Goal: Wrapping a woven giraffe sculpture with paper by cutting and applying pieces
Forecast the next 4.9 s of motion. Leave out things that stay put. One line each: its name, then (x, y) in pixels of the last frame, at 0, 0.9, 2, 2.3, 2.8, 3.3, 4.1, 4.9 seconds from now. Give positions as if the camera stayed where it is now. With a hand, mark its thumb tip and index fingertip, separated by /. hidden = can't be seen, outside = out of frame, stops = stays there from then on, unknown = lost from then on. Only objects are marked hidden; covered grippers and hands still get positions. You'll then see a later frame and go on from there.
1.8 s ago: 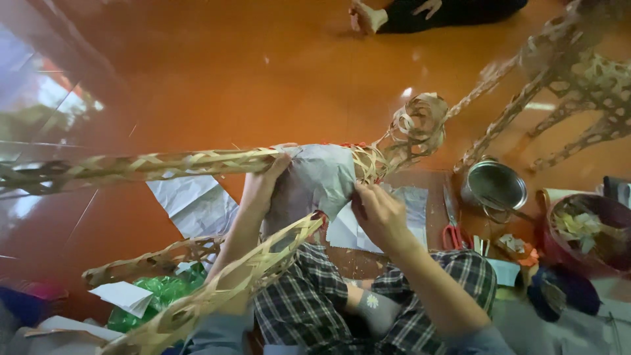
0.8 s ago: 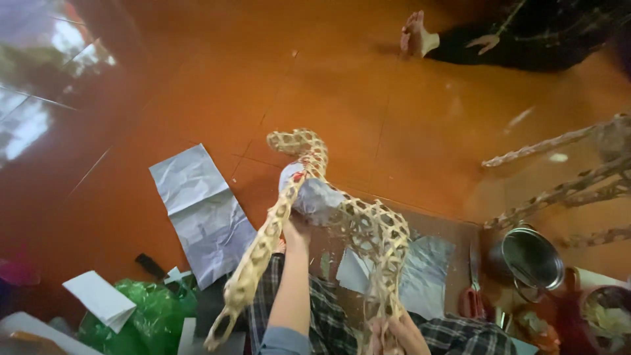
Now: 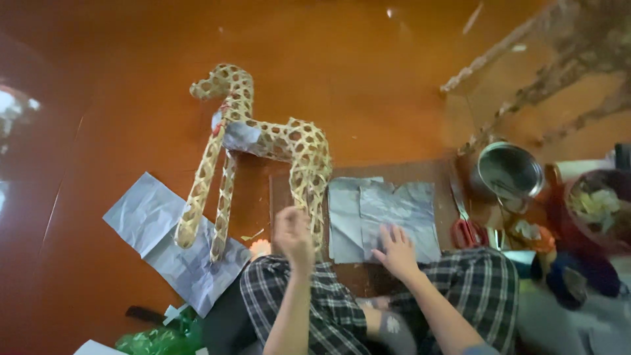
grey paper sheet: (398, 219) (401, 214) (376, 217) (371, 210) (377, 218) (383, 218) (382, 224) (383, 224)
pair of dark chopsticks: (515, 197) (515, 197) (515, 197) (515, 197) (515, 197) (501, 183) (499, 188) (510, 185)
left hand: (300, 214)/(305, 212) (367, 251)/(362, 238) (369, 232)/(363, 231) (351, 229)/(356, 227) (356, 229)/(352, 226) (363, 231)/(358, 228) (362, 232)/(361, 228) (362, 229)/(360, 220)
right hand: (372, 249)/(380, 225) (384, 235)/(381, 227) (371, 246)/(365, 230) (369, 242)/(368, 224) (506, 195)/(521, 174) (503, 198)/(503, 196) (498, 214)/(501, 212) (509, 211)/(503, 213)

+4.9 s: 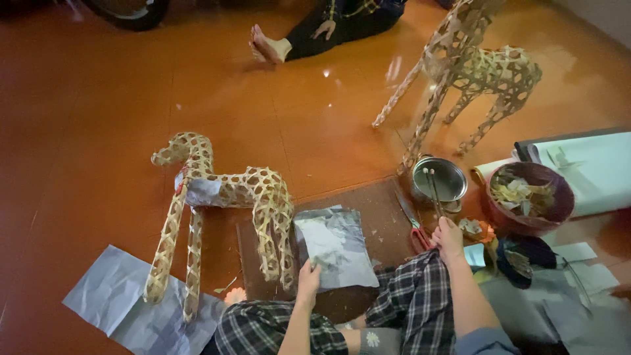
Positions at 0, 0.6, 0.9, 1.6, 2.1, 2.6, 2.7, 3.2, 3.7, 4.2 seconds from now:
pair of dark chopsticks: (434, 195) (433, 195) (413, 208) (367, 236) (334, 255) (360, 272) (364, 277) (355, 212) (316, 256) (333, 285)
left hand: (319, 260)/(318, 253) (321, 268)/(313, 258) (322, 268)/(316, 262) (310, 258)/(315, 266) (315, 269)/(316, 269) (315, 271)/(313, 268) (315, 271)/(313, 269) (315, 271)/(313, 268) (316, 276)/(317, 271) (316, 264)/(318, 264)
right hand: (440, 217)/(435, 220) (440, 220)/(440, 229) (390, 281)/(385, 267) (357, 303)/(353, 290) (361, 281)/(356, 265) (391, 304)/(382, 281) (393, 313)/(385, 288) (368, 249)/(367, 227) (349, 282)/(333, 261) (365, 315)/(354, 293)

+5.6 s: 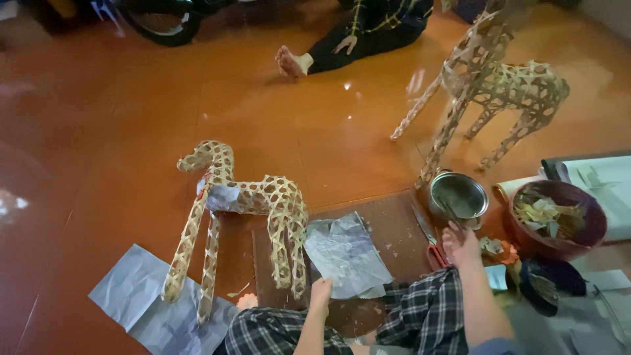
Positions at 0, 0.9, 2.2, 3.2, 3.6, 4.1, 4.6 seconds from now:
grey paper sheet: (345, 256) (346, 248) (379, 267) (296, 245) (297, 247) (297, 243) (298, 238)
left hand: (330, 278)/(335, 281) (343, 274)/(342, 269) (307, 244)/(301, 239) (228, 245)/(258, 240) (265, 252)/(264, 253) (274, 252)/(273, 254) (270, 244)/(256, 241)
right hand: (461, 222)/(451, 224) (382, 277)/(374, 264) (406, 267)/(395, 259) (300, 199)/(315, 199) (298, 192)/(306, 194) (286, 218)/(295, 199) (288, 224)/(315, 202)

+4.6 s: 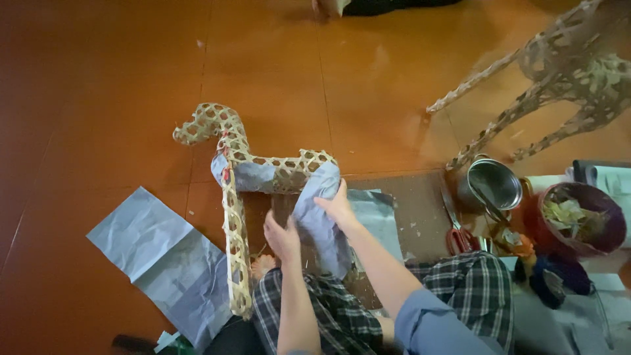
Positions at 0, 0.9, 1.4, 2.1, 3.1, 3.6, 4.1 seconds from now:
grey paper sheet: (321, 215) (327, 198) (330, 216) stops
left hand: (292, 219)/(277, 214) (337, 210)/(315, 197) (329, 209)/(326, 208) (328, 209)/(325, 207) (335, 210)/(329, 208) (330, 210)/(325, 209) (322, 208)/(324, 209)
right hand: (313, 200)/(342, 178) (332, 211)/(326, 218) (347, 232)/(347, 230) (342, 245)/(328, 245) (346, 207)/(348, 211) (336, 199)/(336, 205) (347, 220)/(339, 212)

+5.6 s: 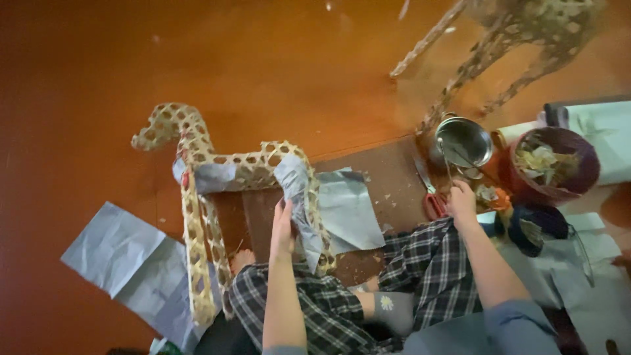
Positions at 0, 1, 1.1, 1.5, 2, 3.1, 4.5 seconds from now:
pair of dark chopsticks: (447, 166) (336, 231) (338, 234) (342, 229) (415, 183) (472, 168) (472, 168)
left hand: (290, 198)/(286, 194) (300, 202)/(288, 197) (301, 202)/(293, 196) (303, 204)/(296, 196) (303, 210)/(300, 203) (294, 196)/(295, 199) (272, 205)/(263, 197)
right hand: (454, 187)/(453, 179) (368, 250)/(359, 239) (369, 251)/(360, 242) (374, 250)/(366, 240) (415, 212)/(414, 204) (312, 187)/(313, 176) (290, 250)/(293, 239)

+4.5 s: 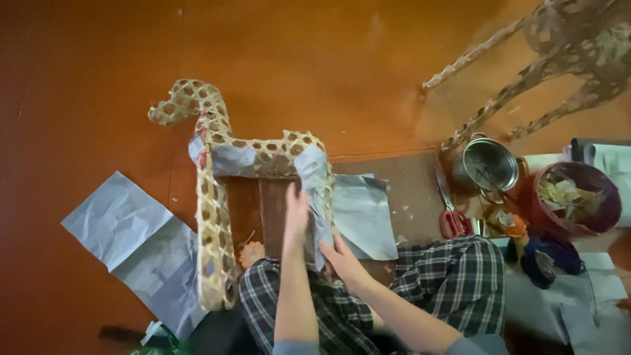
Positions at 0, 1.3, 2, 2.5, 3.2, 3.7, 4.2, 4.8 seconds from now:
small woven bamboo giraffe: (260, 159) (237, 131) stops
grey paper sheet: (317, 197) (282, 166) stops
pair of dark chopsticks: (499, 191) (499, 191) (499, 191) (487, 179) (478, 178) (478, 180) (457, 185) (356, 196)
left hand: (301, 193)/(289, 184) (347, 225)/(336, 219) (334, 227)/(331, 230) (335, 227)/(334, 225) (325, 223)/(327, 218) (335, 226)/(331, 218) stops
right hand: (319, 240)/(320, 230) (363, 233)/(357, 219) (358, 236)/(356, 216) (487, 192)/(485, 191) (481, 201)/(480, 195) (472, 200)/(472, 200) (461, 211)/(462, 218) (372, 221)/(362, 205)

